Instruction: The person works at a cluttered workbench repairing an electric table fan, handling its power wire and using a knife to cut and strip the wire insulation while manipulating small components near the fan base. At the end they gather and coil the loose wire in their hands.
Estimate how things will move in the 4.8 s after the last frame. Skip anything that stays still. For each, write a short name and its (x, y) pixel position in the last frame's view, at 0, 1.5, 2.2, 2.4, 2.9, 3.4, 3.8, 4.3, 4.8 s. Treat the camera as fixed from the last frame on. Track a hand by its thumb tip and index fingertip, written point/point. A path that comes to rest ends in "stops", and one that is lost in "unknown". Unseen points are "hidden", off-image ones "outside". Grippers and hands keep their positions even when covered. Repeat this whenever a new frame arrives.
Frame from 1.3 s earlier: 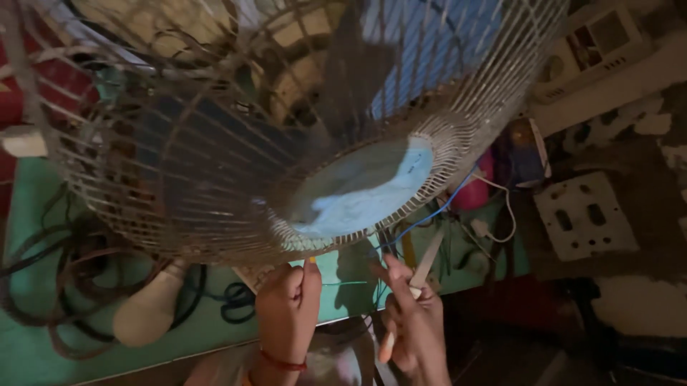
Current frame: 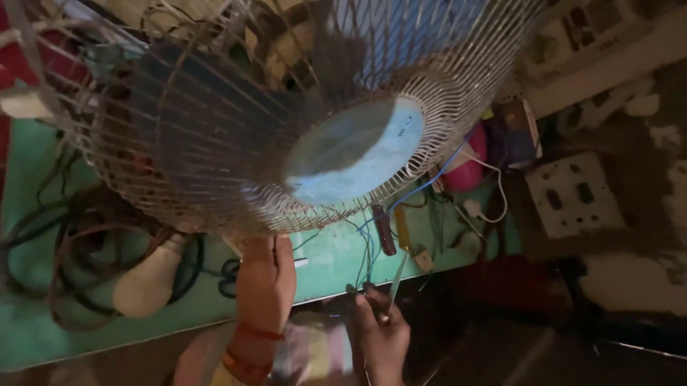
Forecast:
knife with orange handle: (392, 296) (398, 266) stops
left hand: (281, 240)/(276, 240) outside outside outside outside outside outside outside outside
right hand: (363, 300)/(367, 292) outside outside outside outside outside outside outside outside

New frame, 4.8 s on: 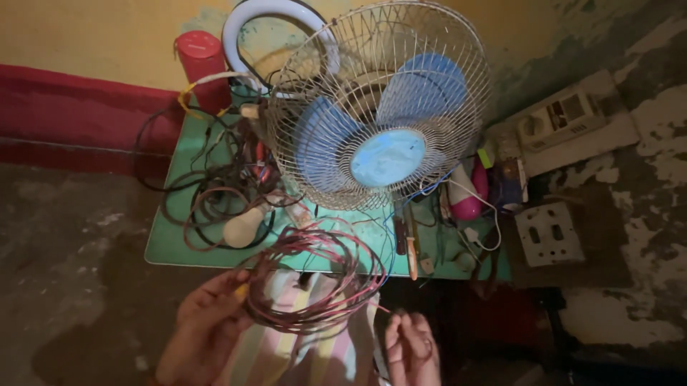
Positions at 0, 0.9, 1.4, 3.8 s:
coil of red and black wire: (315, 279) (317, 321) (311, 314) (13, 256)
left hand: (237, 293)/(247, 275) (241, 333)/(254, 308) (274, 336)/(278, 306) (11, 269)/(42, 253)
right hand: (403, 329)/(411, 329) (390, 327)/(385, 311) (365, 307)/(366, 308) (315, 359)/(326, 257)

